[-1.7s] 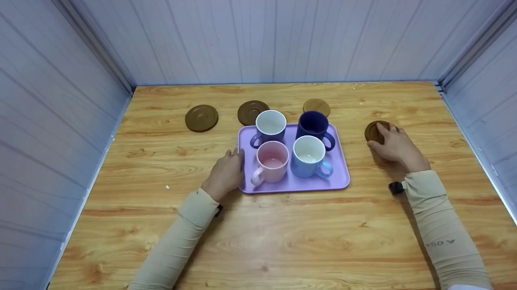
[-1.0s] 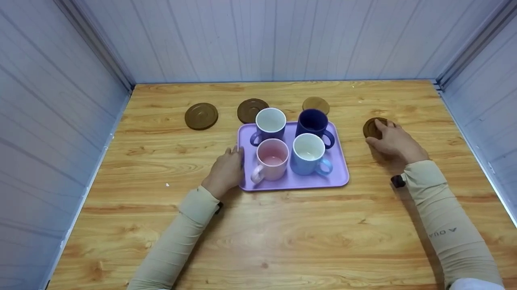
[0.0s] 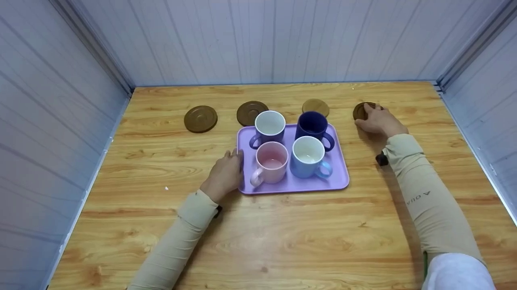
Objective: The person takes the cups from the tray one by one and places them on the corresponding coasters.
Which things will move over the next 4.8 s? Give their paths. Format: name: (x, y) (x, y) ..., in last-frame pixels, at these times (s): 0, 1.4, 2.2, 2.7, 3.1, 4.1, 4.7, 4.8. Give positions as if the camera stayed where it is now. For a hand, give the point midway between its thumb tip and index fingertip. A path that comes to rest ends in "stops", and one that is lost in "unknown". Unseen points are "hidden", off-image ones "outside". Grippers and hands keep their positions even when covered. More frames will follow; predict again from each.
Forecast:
right hand: (358, 109) (356, 102) (349, 116) (342, 141) (337, 146) (333, 152) stops

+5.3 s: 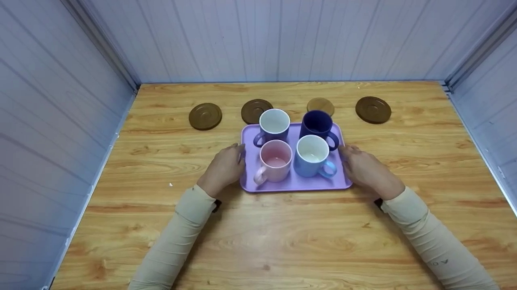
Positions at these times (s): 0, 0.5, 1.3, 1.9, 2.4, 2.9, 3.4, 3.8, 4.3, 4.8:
purple mug with white interior: (275, 127) (275, 127) (275, 127) (274, 127) (275, 127) (275, 127) (275, 127) (266, 120) (241, 103) (213, 94)
left hand: (242, 150) (249, 138) (260, 138) (260, 140) (260, 141) (260, 140) (259, 138) (253, 131) (230, 115) (205, 106)

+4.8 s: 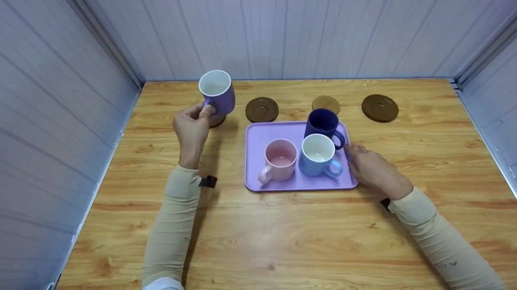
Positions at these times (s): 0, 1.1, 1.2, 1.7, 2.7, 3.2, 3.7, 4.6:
purple mug with white interior: (217, 92) (203, 101) stops
left hand: (209, 104) (200, 109) (200, 110) (200, 111) (187, 100) (208, 102) (248, 139) (264, 167)

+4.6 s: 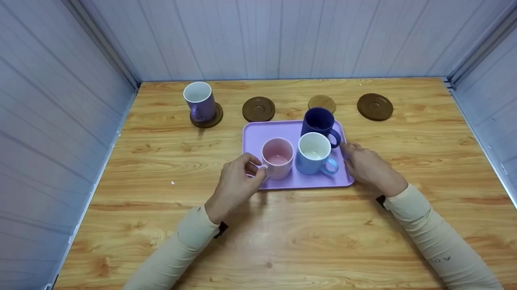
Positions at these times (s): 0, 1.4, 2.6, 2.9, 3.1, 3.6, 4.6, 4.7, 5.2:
pink mug: (277, 158) (278, 158) (277, 158) (278, 158) (278, 158) (278, 156) (265, 117) (263, 111) (253, 85)
left hand: (261, 166) (264, 172) (264, 174) (264, 174) (264, 172) (263, 170) (248, 134) (247, 127) (241, 100)

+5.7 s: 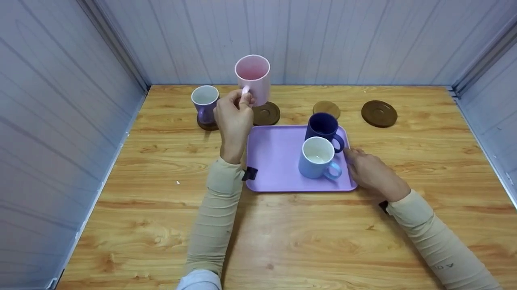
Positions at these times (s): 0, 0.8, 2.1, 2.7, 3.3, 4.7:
pink mug: (254, 80) (258, 89) (262, 100) stops
left hand: (247, 93) (257, 101) (260, 110) (261, 112) (260, 113) (254, 103)

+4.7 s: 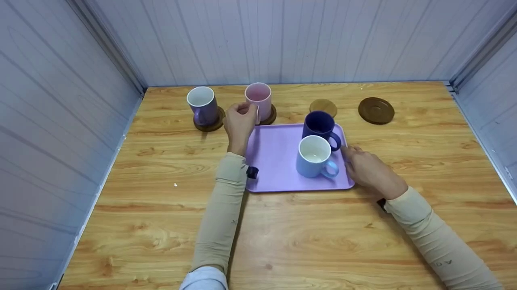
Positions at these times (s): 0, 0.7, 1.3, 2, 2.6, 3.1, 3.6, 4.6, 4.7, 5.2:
left hand: (250, 103) (247, 95) (269, 100) (261, 129) (250, 145) stops
right hand: (340, 152) (340, 152) (340, 152) (340, 152) (339, 152) (340, 152) (341, 153) (344, 148) (346, 144) (337, 138)

